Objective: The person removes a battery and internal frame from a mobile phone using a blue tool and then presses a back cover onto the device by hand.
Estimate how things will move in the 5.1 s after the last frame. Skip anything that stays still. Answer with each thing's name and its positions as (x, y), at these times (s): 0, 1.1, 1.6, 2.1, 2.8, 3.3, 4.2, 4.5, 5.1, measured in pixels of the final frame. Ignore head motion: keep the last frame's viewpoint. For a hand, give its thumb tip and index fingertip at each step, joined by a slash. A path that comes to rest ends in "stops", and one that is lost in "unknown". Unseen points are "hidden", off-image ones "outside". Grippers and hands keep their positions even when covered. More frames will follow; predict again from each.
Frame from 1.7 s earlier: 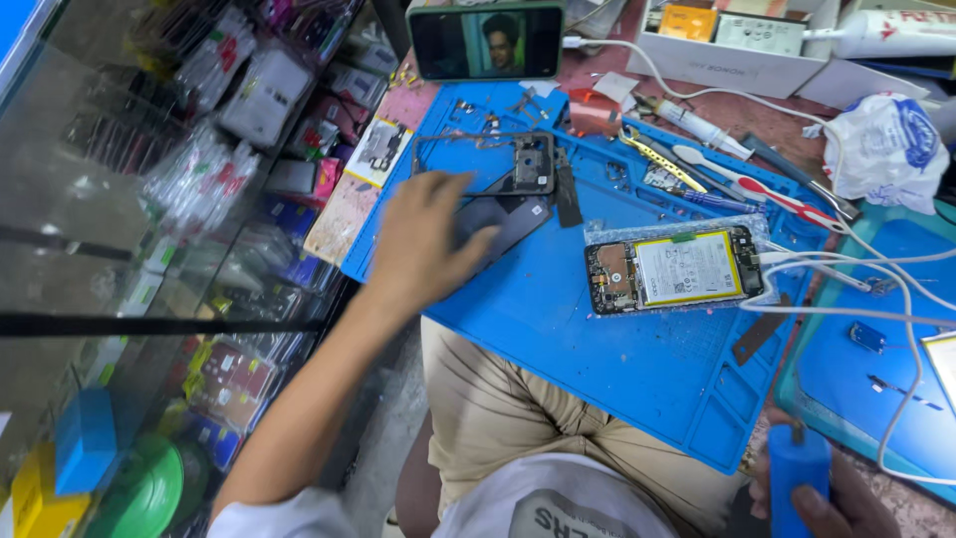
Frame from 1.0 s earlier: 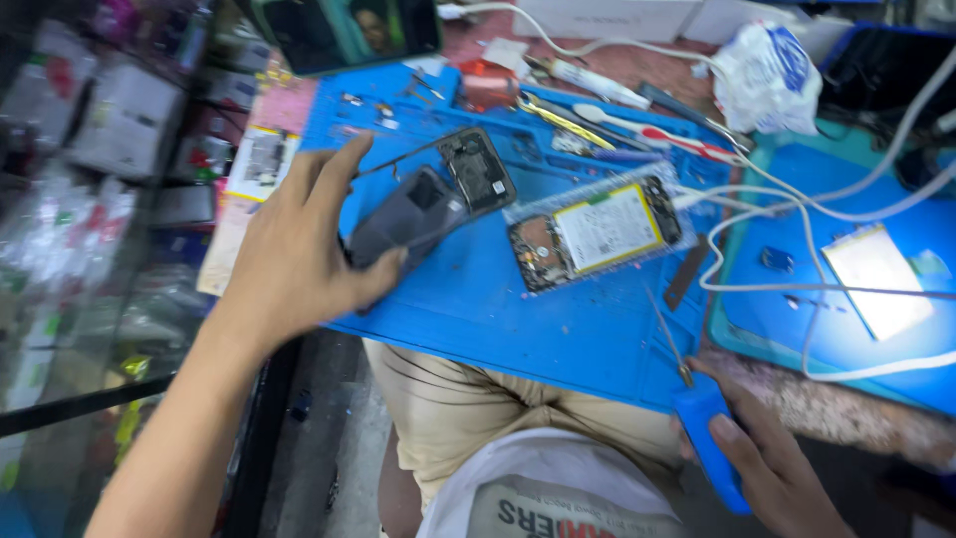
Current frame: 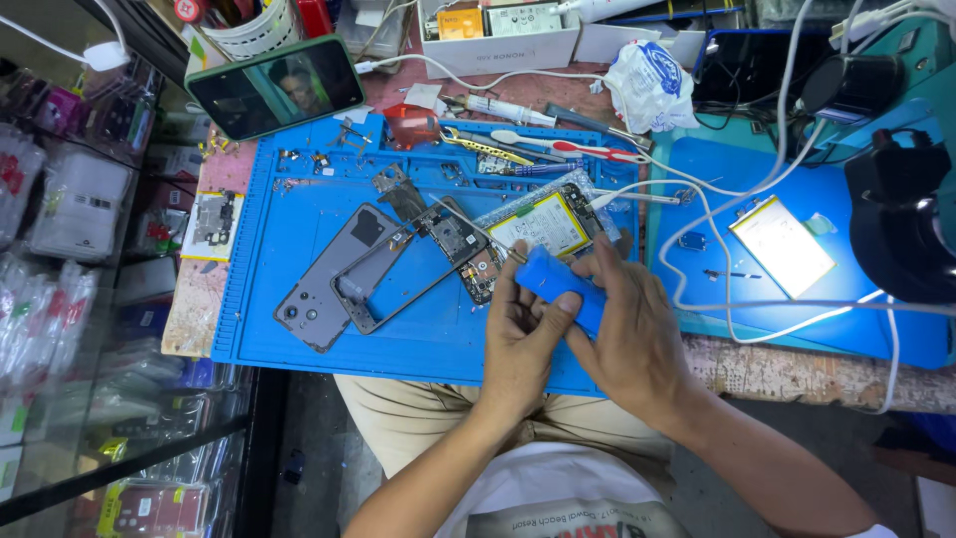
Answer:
blue electric glue-removal tool: (563, 290) (651, 314) (685, 301) (687, 363) (647, 340) (648, 306) (621, 303) (602, 315) (570, 357)
black phone internal frame: (409, 265) (409, 265) (409, 265) (437, 235) (507, 281) (513, 278) (508, 273) (501, 271) (497, 268)
left hand: (570, 302)/(525, 246) (605, 289)/(604, 284) (527, 64)/outside (435, 303)/(406, 203) (509, 345)/(455, 269) (505, 359)/(433, 291) (505, 355)/(416, 294) (503, 355)/(408, 294) (502, 356)/(379, 303)
right hand: (570, 319)/(612, 238) (625, 345)/(672, 259) (686, 315)/(687, 273) (689, 336)/(641, 304) (634, 361)/(635, 294) (630, 326)/(646, 275) (602, 323)/(608, 260) (587, 339)/(587, 268) (563, 385)/(547, 308)

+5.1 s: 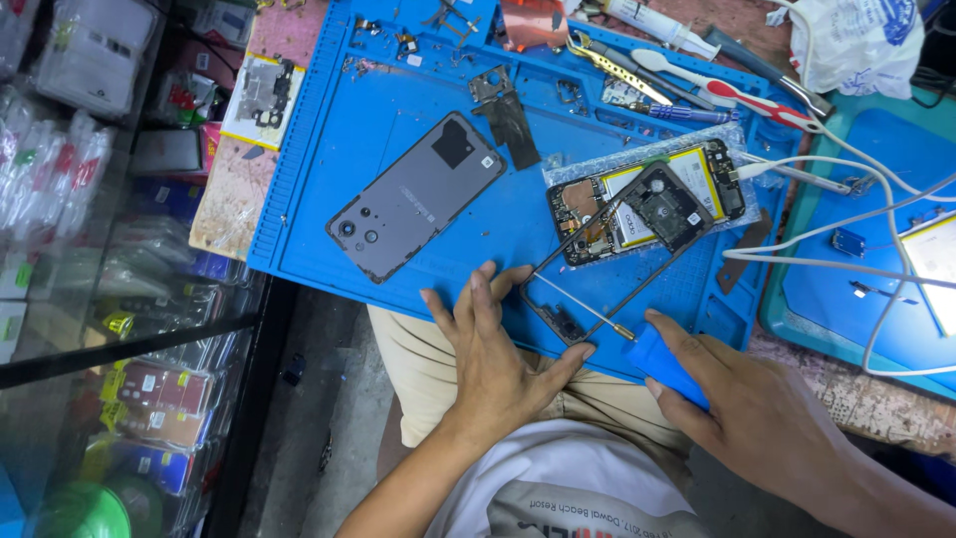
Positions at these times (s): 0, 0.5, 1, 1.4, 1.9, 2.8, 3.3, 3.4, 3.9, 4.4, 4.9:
blue electric glue-removal tool: (668, 368) (663, 376) (717, 376) (723, 238) (708, 256) (680, 245) (677, 244) (678, 244) (692, 247) (694, 245) (709, 244)
black phone internal frame: (615, 256) (617, 255) (577, 249) (602, 234) (595, 225) (581, 312) (587, 312) (588, 314) (607, 324) (605, 324) (613, 316)
left hand: (589, 351)/(473, 274) (582, 351)/(472, 274) (565, 337)/(467, 261) (548, 270)/(522, 221) (513, 188)/(524, 162) (585, 226)/(599, 220) (581, 228)/(597, 224) (581, 228)/(597, 220) (573, 190)/(612, 227) (575, 212)/(606, 226) (494, 67)/(492, 14)
right hand: (652, 396)/(649, 306) (659, 411)/(642, 323) (703, 407)/(697, 321) (664, 257)/(707, 198) (674, 233)/(656, 218) (641, 241)/(656, 198) (637, 238)/(655, 190) (641, 236)/(657, 187) (656, 236)/(669, 188) (659, 237)/(672, 187) (681, 231)/(692, 183)

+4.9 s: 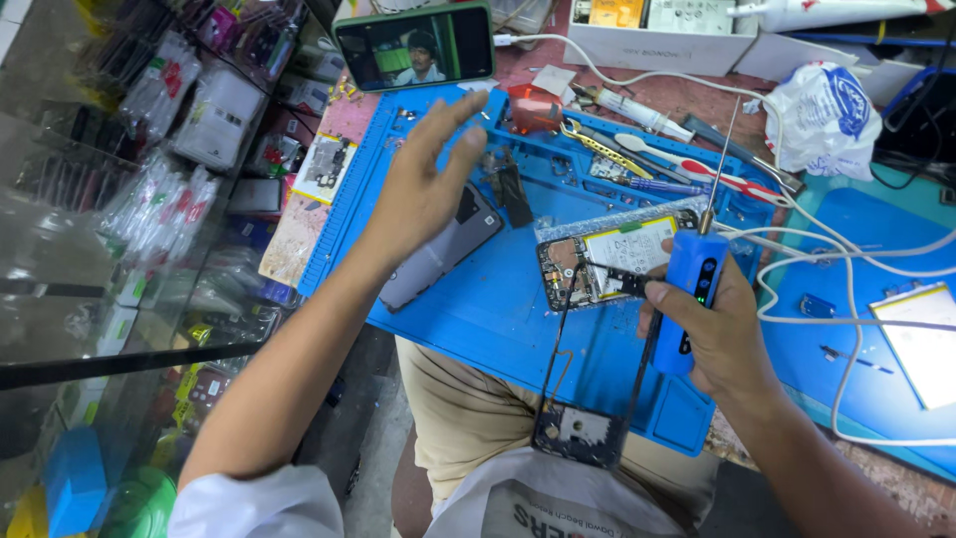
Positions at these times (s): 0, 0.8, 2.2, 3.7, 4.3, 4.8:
blue electric glue-removal tool: (687, 300) (708, 269) (810, 266) (673, 296) (602, 312) (675, 239)
black phone internal frame: (599, 365) (511, 158) (621, 258) (534, 142) stops
gray-purple phone back cover: (439, 247) (439, 247) (439, 247) (435, 239) (560, 269) (584, 245)
left hand: (483, 149)/(485, 108) (457, 185)/(464, 146) (555, 329)/(544, 217) (426, 239)/(440, 207) (507, 268)/(558, 277) (525, 265)/(525, 241)
right hand: (658, 287)/(671, 245) (692, 243)/(694, 214) (812, 233)/(812, 210) (676, 275)/(650, 241) (585, 282)/(552, 287) (667, 202)/(632, 184)

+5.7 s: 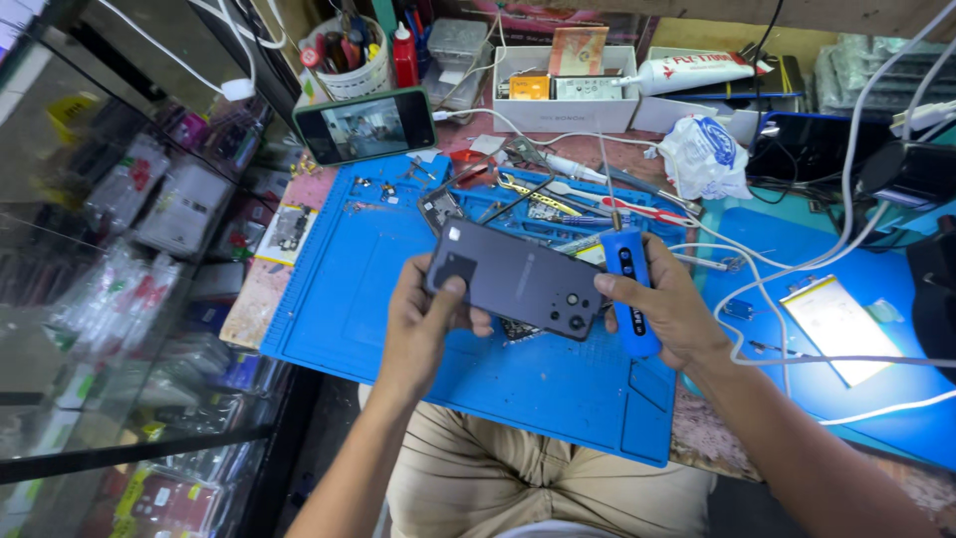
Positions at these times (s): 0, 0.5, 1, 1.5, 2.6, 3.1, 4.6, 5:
blue electric glue-removal tool: (630, 291) (615, 301) (599, 306) (603, 313) (624, 286) (636, 297) (554, 324) (554, 321)
gray-purple phone back cover: (517, 279) (515, 338) (509, 366) (517, 395) (529, 337) (534, 353) (464, 285) (464, 286)
left hand: (459, 278)/(455, 261) (505, 305)/(503, 298) (436, 279)/(424, 256) (500, 343)/(503, 367) (202, 330)/(215, 333) (214, 322)/(211, 305) (425, 313)/(456, 280) (428, 313)/(455, 282)
right hand: (601, 279)/(610, 248) (585, 316)/(597, 258) (575, 331)/(582, 271) (574, 339)/(584, 279) (593, 293)/(607, 248) (606, 308)/(615, 254) (547, 349)/(544, 288) (545, 347)/(543, 284)

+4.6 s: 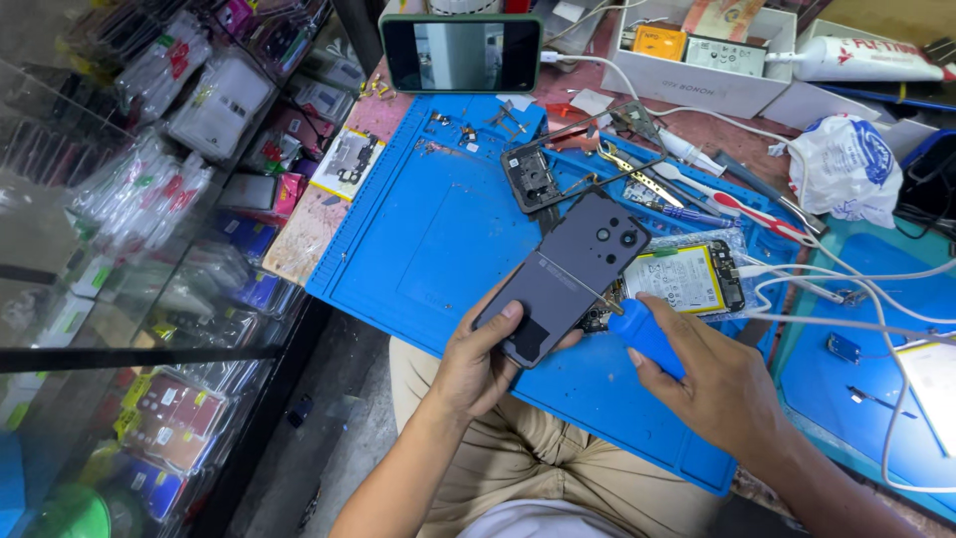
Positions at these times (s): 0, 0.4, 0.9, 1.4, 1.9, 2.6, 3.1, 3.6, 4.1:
blue electric glue-removal tool: (648, 336) (650, 334) (652, 330) (644, 335) (639, 341) (653, 330) (658, 325) (663, 322) (670, 320)
right hand: (634, 362)/(644, 295) (633, 359)/(644, 290) (637, 352)/(648, 288) (632, 360)/(640, 294) (630, 361)/(637, 298) (636, 349)/(652, 288) (640, 347)/(658, 284) (645, 341)/(661, 281) (650, 339)/(669, 280)

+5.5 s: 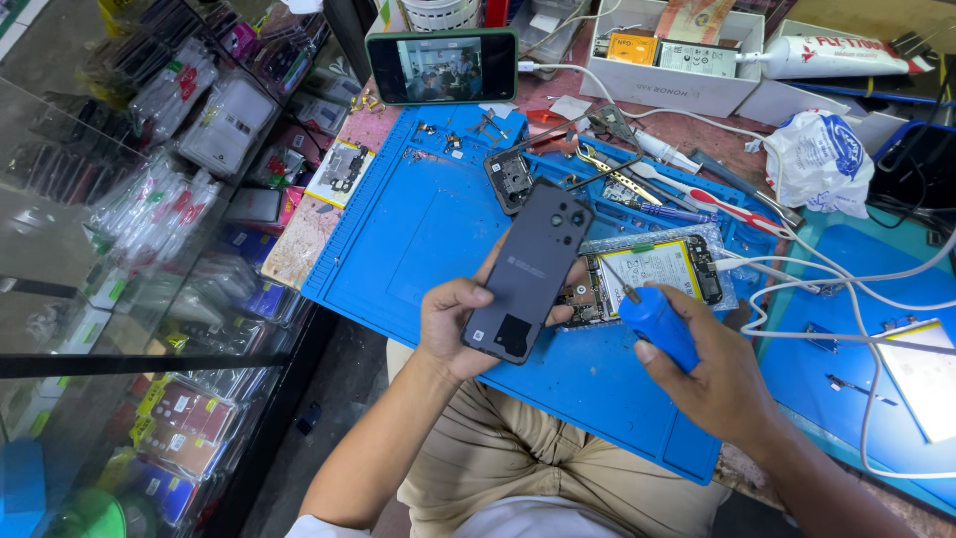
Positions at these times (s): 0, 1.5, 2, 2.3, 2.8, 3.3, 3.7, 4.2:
blue electric glue-removal tool: (660, 327) (635, 335) (637, 330) (640, 326) (636, 337) (635, 335) (646, 327) (653, 333)
gray-purple phone back cover: (529, 272) (529, 330) (531, 331) (528, 330) (527, 335) (525, 332) (515, 329) (538, 305)
left hand: (482, 298)/(540, 226) (503, 278)/(565, 273) (504, 282)/(557, 265) (502, 285)/(552, 261) (492, 283)/(547, 250) (489, 281)/(540, 251) (475, 280)/(526, 247) (513, 285)/(501, 252)
right hand: (639, 350)/(652, 289) (624, 357)/(628, 291) (625, 354)/(631, 287) (628, 350)/(638, 283) (627, 362)/(630, 294) (623, 360)/(629, 292) (631, 349)/(645, 284) (634, 356)/(652, 298)

